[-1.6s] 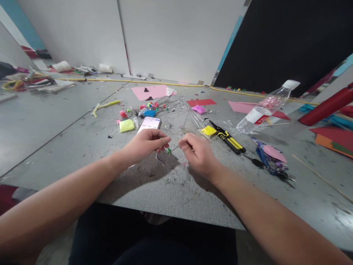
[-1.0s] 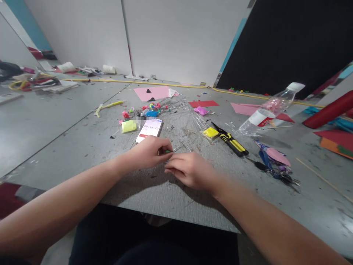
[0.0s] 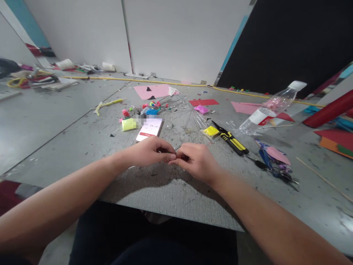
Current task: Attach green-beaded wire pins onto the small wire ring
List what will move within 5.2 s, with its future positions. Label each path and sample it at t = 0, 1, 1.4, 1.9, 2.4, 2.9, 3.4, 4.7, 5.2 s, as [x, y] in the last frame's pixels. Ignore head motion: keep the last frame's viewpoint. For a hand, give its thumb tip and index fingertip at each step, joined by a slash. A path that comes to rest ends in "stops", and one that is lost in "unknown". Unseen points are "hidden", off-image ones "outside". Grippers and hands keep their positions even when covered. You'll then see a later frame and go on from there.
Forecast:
left hand: [174, 158]/[172, 163] [174, 152]/[169, 156] [170, 145]/[173, 144] [171, 145]/[168, 149] [165, 133]/[161, 137] [159, 123]/[157, 128] [160, 126]/[158, 130] [171, 157]/[170, 157] [167, 157]/[167, 157]
right hand: [169, 161]/[180, 163] [176, 150]/[177, 153] [173, 153]/[175, 158] [173, 154]/[175, 157] [172, 161]/[170, 165] [171, 158]/[184, 166] [167, 182]/[182, 175] [173, 156]/[171, 158] [192, 135]/[190, 135]

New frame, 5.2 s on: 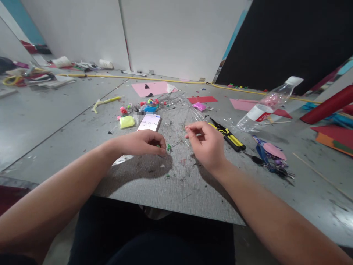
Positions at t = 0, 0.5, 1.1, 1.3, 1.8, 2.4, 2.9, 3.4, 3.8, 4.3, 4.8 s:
left hand: [164, 153]/[164, 154] [157, 147]/[156, 148] [159, 148]/[158, 145] [162, 144]/[164, 138] [168, 150]/[171, 140] [168, 151]/[171, 150] [166, 147]/[170, 145] unknown
right hand: [189, 131]/[187, 132] [179, 136]/[178, 140] [174, 142]/[175, 148] [176, 142]/[173, 142] [171, 147]/[169, 149] [172, 148]/[171, 152] [174, 143]/[177, 143] [172, 145]/[172, 144] [177, 144]/[173, 143] [171, 153]/[168, 153] [172, 151]/[168, 152]

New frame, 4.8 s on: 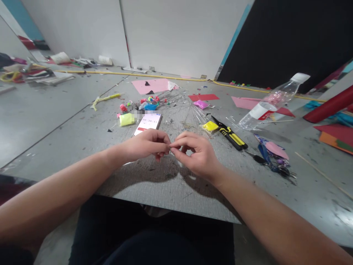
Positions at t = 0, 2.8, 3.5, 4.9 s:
left hand: [170, 151]/[170, 153] [168, 173]/[171, 180] [170, 139]/[170, 141] [174, 147]/[174, 145]
right hand: [173, 150]/[169, 150] [178, 136]/[179, 143] [178, 142]/[179, 150] [176, 144]/[178, 153]

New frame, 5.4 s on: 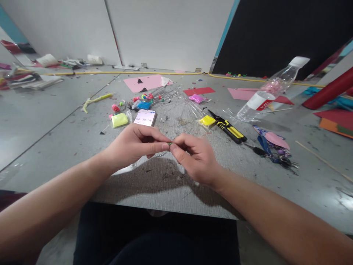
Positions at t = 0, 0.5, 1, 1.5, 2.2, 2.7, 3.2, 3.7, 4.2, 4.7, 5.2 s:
small wire ring with green beads: [168, 148] [167, 147] [168, 149] [169, 148] [169, 151] [168, 146] [168, 151] [166, 154] [168, 150] [166, 157] [167, 160]
left hand: [168, 148]/[170, 147] [165, 148]/[168, 149] [170, 156]/[167, 153] [169, 154]/[168, 150] [171, 156]/[169, 153] [167, 150]/[169, 146] [167, 157]/[166, 154] [164, 157]/[167, 156] [166, 154]/[173, 150] [167, 161]/[173, 160] [167, 163]/[169, 164]
right hand: [171, 148]/[173, 157] [170, 149]/[175, 159] [169, 154]/[177, 164] [169, 152]/[177, 163] [170, 155]/[179, 167] [169, 147]/[176, 158] [167, 155]/[177, 165] [165, 157]/[175, 165] [167, 152]/[177, 162] [165, 163]/[175, 167] [164, 167]/[176, 169]

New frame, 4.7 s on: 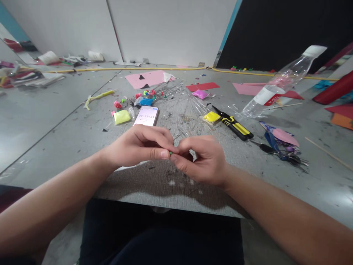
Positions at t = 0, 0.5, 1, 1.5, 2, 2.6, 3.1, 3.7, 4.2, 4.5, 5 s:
small wire ring with green beads: [170, 154] [170, 157] [172, 157] [170, 157] [169, 143] [165, 144] [163, 143] [167, 139] [163, 142] stops
left hand: [171, 158]/[177, 157] [171, 160]/[173, 161] [171, 158]/[174, 161] [170, 159]/[171, 159] [169, 159]/[170, 160] [163, 137]/[165, 135] [163, 132]/[162, 132] [171, 140]/[169, 138] [166, 134]/[166, 134] [170, 136]/[171, 134] [166, 138]/[165, 138]
right hand: [169, 160]/[179, 164] [168, 164]/[180, 166] [166, 165]/[181, 166] [166, 163]/[180, 164] [189, 122]/[191, 136] [183, 127]/[187, 136] [180, 130]/[182, 136] [173, 139]/[173, 142] [182, 126]/[185, 136] [174, 134]/[170, 135] [184, 125]/[186, 136]

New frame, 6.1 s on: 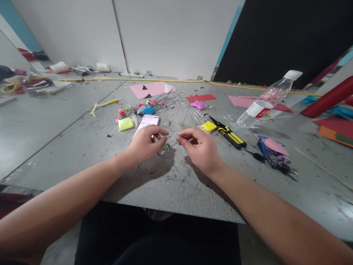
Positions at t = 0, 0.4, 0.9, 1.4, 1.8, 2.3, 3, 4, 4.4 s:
left hand: [166, 138]/[168, 137] [174, 152]/[171, 157] [174, 148]/[172, 153] [167, 171]/[167, 177] [170, 148]/[167, 150] [169, 142]/[162, 149] [171, 142]/[165, 149] [174, 146]/[171, 147] [172, 144]/[173, 144]
right hand: [177, 138]/[177, 139] [172, 145]/[174, 150] [175, 142]/[173, 147] [176, 140]/[176, 143] [179, 136]/[178, 139] [176, 140]/[176, 142] [172, 145]/[170, 145] [174, 147]/[171, 149] [182, 137]/[180, 136]

